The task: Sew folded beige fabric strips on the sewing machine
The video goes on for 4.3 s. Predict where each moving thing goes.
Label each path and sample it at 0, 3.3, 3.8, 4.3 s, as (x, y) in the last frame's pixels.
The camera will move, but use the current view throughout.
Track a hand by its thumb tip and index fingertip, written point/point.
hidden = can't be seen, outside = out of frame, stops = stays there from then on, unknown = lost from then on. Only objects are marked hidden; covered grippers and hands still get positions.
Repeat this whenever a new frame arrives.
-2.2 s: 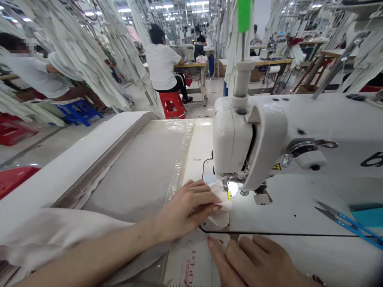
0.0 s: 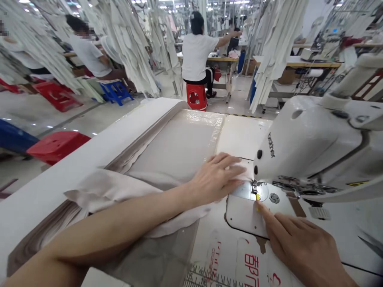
folded beige fabric strip: (135, 191) (229, 226) (234, 215) (236, 207)
left hand: (240, 182)/(243, 172) (236, 273)/(257, 251) (249, 236)/(255, 198) (247, 177)/(243, 177)

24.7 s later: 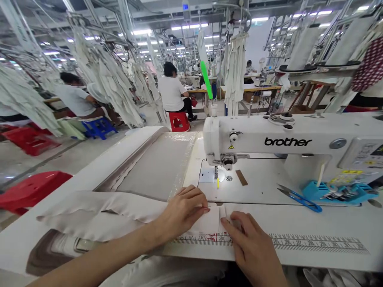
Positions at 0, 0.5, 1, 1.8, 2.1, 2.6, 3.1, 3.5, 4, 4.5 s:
folded beige fabric strip: (123, 214) (134, 212) (135, 213) (130, 217) (119, 222) (108, 228) (107, 226) stops
left hand: (207, 207)/(206, 211) (212, 205)/(211, 210) (215, 206)/(215, 210) (212, 217)/(213, 224) (207, 236)/(206, 240) (196, 244)/(198, 252) (191, 254)/(196, 256) (187, 279)/(199, 271) (200, 247)/(199, 252) (201, 227)/(196, 236)
right hand: (239, 232)/(221, 222) (241, 232)/(226, 226) (242, 233)/(224, 228) (239, 231)/(234, 229) (225, 241)/(221, 242) (217, 257)/(212, 259) (213, 254)/(211, 259) (209, 251)/(203, 242) (209, 264)/(200, 260) (206, 277)/(194, 280)

